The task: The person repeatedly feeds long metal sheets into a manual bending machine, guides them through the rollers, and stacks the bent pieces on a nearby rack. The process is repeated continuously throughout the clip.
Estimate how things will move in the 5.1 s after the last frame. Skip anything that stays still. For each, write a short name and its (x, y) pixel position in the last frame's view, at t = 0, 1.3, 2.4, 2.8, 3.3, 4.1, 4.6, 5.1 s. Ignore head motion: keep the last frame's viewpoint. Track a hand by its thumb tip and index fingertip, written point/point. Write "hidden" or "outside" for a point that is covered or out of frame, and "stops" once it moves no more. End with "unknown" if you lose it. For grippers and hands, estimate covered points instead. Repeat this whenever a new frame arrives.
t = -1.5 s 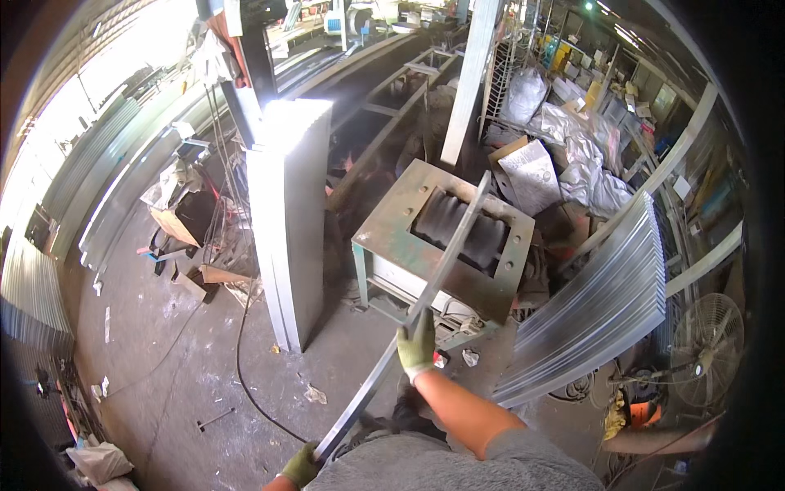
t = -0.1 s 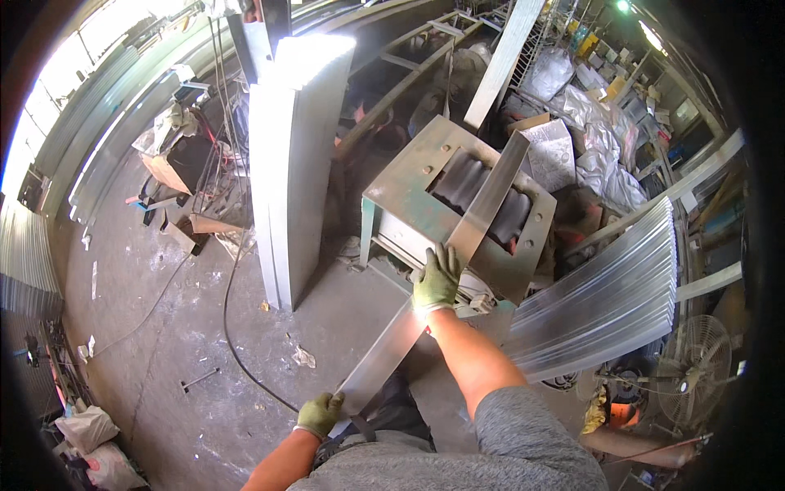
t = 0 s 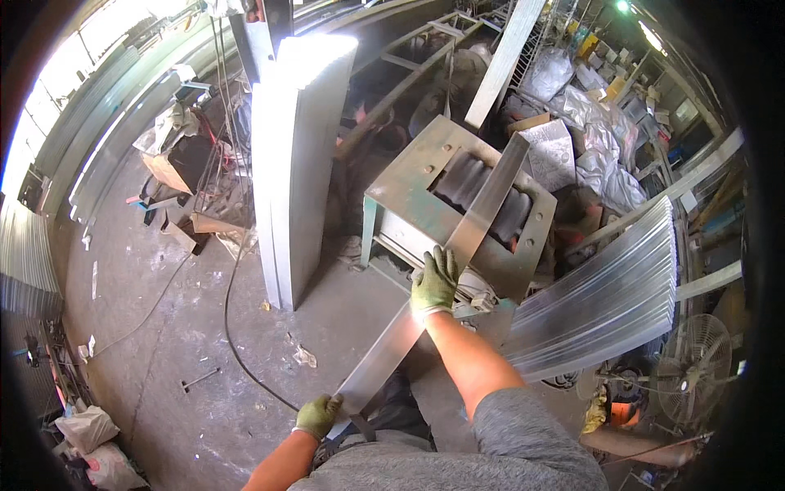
long flat silver metal bar: (423, 307) (450, 247) (493, 181) (502, 180) (495, 189) (485, 201) (460, 253) (405, 321)
left hand: (339, 398)/(331, 407) (369, 361)/(351, 361) (449, 261)/(423, 270) (468, 254)/(449, 259) (441, 277)/(433, 276) (423, 310)/(396, 319) (381, 376)/(360, 377) (298, 457)/(288, 455)
right hand: (420, 274)/(427, 254) (413, 282)/(421, 260) (459, 208)/(463, 201) (472, 201)/(479, 193) (461, 218)/(466, 207) (454, 221)/(454, 211) (416, 290)/(415, 283) (335, 407)/(328, 394)

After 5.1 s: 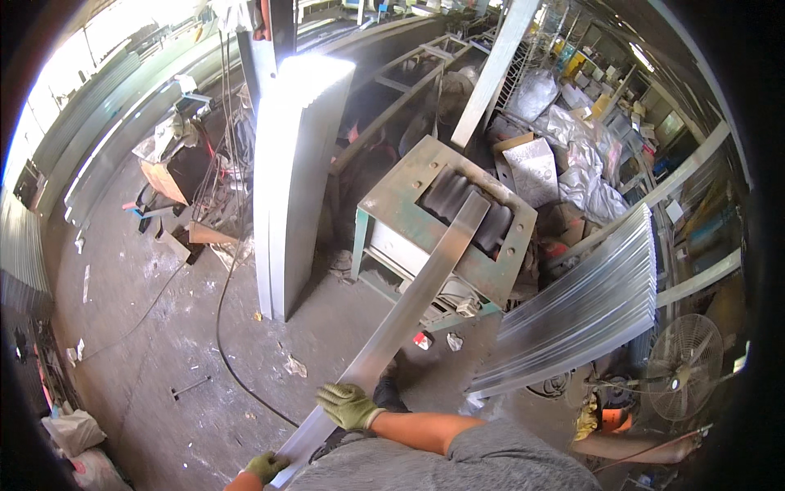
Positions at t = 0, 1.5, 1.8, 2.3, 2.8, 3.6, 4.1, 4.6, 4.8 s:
long flat silver metal bar: (394, 329) (397, 308) (378, 324) (400, 280) (461, 202) (464, 207) (413, 293) (386, 326) (413, 293)
left hand: (290, 462)/(279, 461) (309, 447)/(306, 428) (277, 464)/(275, 449) (299, 424)/(293, 416) (408, 278)/(394, 283) (408, 285)/(394, 284) (314, 422)/(309, 416) (276, 456)/(272, 447) (312, 427)/(308, 412)
right hand: (327, 411)/(320, 398) (327, 352)/(344, 363) (294, 396)/(313, 401) (328, 343)/(342, 343) (455, 364)/(461, 353) (461, 343)/(458, 345) (408, 308)/(419, 289) (362, 359)/(369, 343) (399, 290)/(410, 276)

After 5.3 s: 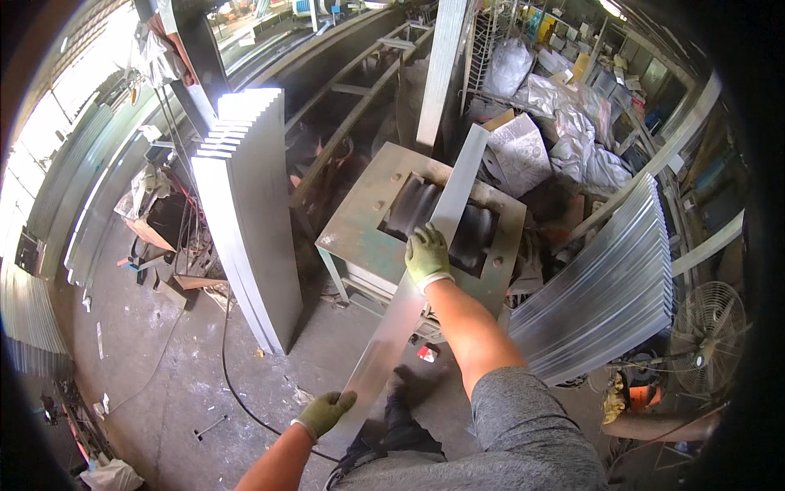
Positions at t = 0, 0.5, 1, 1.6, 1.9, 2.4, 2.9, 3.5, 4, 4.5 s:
long flat silver metal bar: (412, 288) (408, 308) (388, 348) (376, 375) (394, 330) (440, 227) (463, 184) (464, 191) (453, 214) (442, 229)
left hand: (354, 399)/(346, 403) (341, 418)/(335, 429) (314, 462)/(313, 468) outside (309, 466)/(302, 464) (384, 334)/(371, 342) (422, 269)/(410, 273) (432, 288)/(413, 293) (420, 308)/(403, 317) (402, 333)/(385, 336)
right hand: (409, 244)/(412, 239) (399, 280)/(401, 273) (364, 350)/(368, 342) (321, 419)/(324, 406) (352, 356)/(358, 337) (391, 311)/(394, 291) (431, 243)/(431, 236) (422, 228)/(421, 221) (416, 263)/(414, 255) (396, 284)/(396, 277)

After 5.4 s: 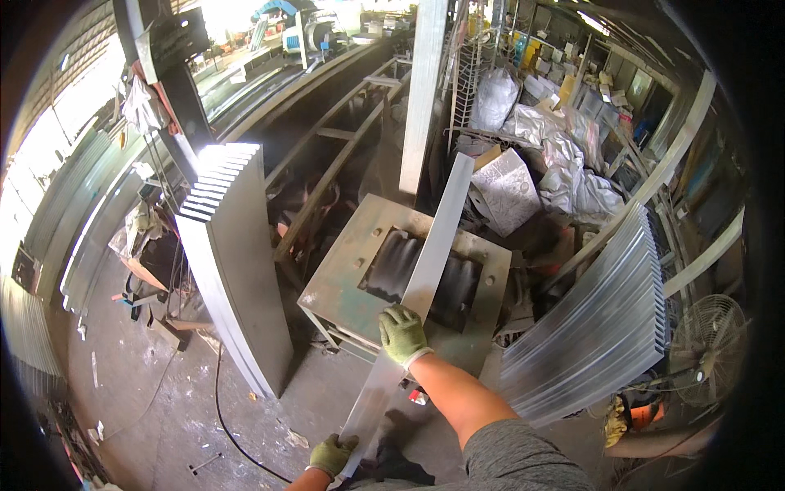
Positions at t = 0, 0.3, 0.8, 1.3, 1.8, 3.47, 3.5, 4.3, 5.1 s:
long flat silver metal bar: (415, 307) (409, 330) (385, 389) (361, 404) (354, 405) (377, 391) (379, 388) (404, 349) (378, 399)
left hand: (356, 439)/(341, 444) (349, 456)/(336, 459) outside outside outside outside outside (337, 476)/(331, 470) outside
right hand: (383, 326)/(383, 317) (376, 353)/(377, 347) (347, 417)/(347, 412) (304, 468)/(300, 457) (362, 403)/(342, 385) (358, 420)/(349, 412) (364, 413)/(356, 405) (412, 338)/(399, 330) (353, 438)/(348, 430)

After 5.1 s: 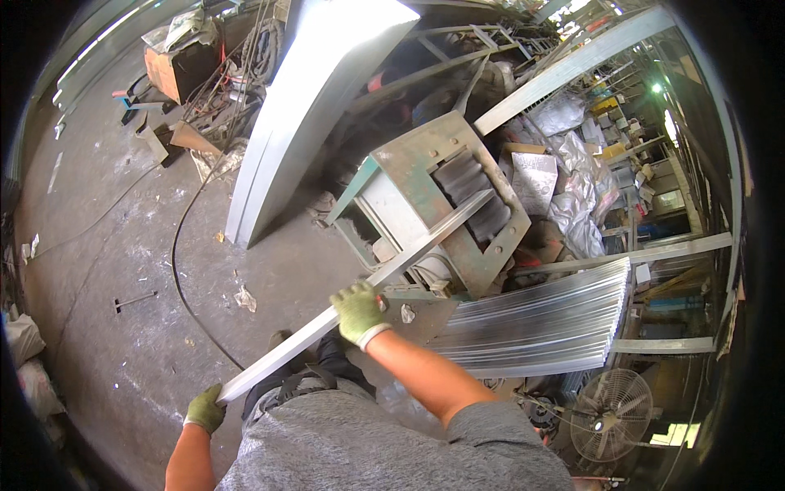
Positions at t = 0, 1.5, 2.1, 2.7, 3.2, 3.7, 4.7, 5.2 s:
long flat silver metal bar: (379, 280) (429, 247) (385, 279) (357, 302) (400, 267) (380, 279) (386, 278) (402, 264)
left hand: (224, 401)/(222, 388) (346, 314)/(328, 322) (276, 354)/(270, 359) (215, 396)/(212, 399) (288, 346)/(278, 352) (241, 368)/(235, 379) (267, 393)/(266, 374) (286, 368)/(285, 347)
right hand: (341, 309)/(338, 300) (427, 207)/(433, 218) (371, 251)/(379, 262) (295, 312)/(305, 319) (382, 246)/(390, 256) (322, 310)/(327, 301) (309, 311)/(322, 319) (340, 285)/(354, 297)

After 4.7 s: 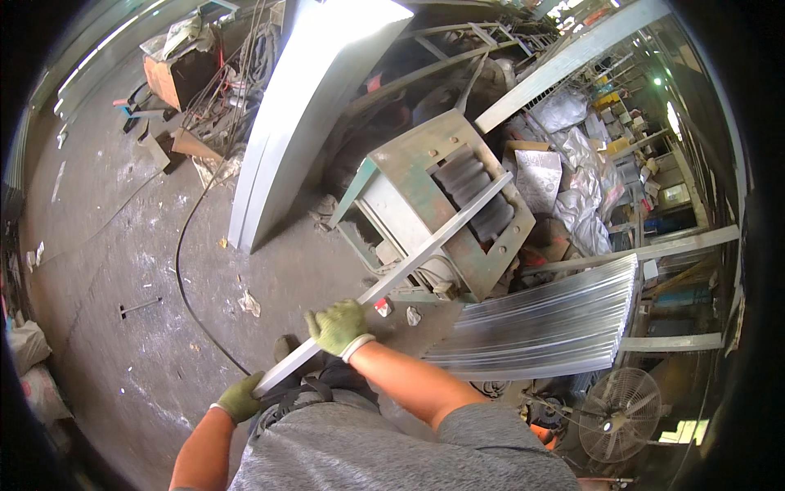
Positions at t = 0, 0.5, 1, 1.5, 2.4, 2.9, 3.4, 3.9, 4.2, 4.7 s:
long flat silver metal bar: (388, 281) (404, 267) (405, 268) (430, 243) (390, 281) (371, 296) (359, 305) (350, 293) (388, 262) (400, 264)
left hand: (270, 398)/(268, 379) (288, 372)/(287, 352) (269, 387)/(273, 369) (339, 321)/(322, 318) (295, 353)/(285, 356) (267, 372)/(258, 378) (251, 385)/(244, 387) (217, 383)/(208, 383) (230, 365)/(220, 356) (249, 348)/(236, 315)
right hand: (310, 315)/(323, 324) (341, 289)/(356, 301) (317, 320)/(327, 321) (400, 221)/(403, 233) (346, 271)/(356, 282) (314, 296)/(325, 306) (295, 312)/(306, 322) (295, 310)/(306, 293) (437, 267)/(423, 249) (365, 275)/(357, 266)

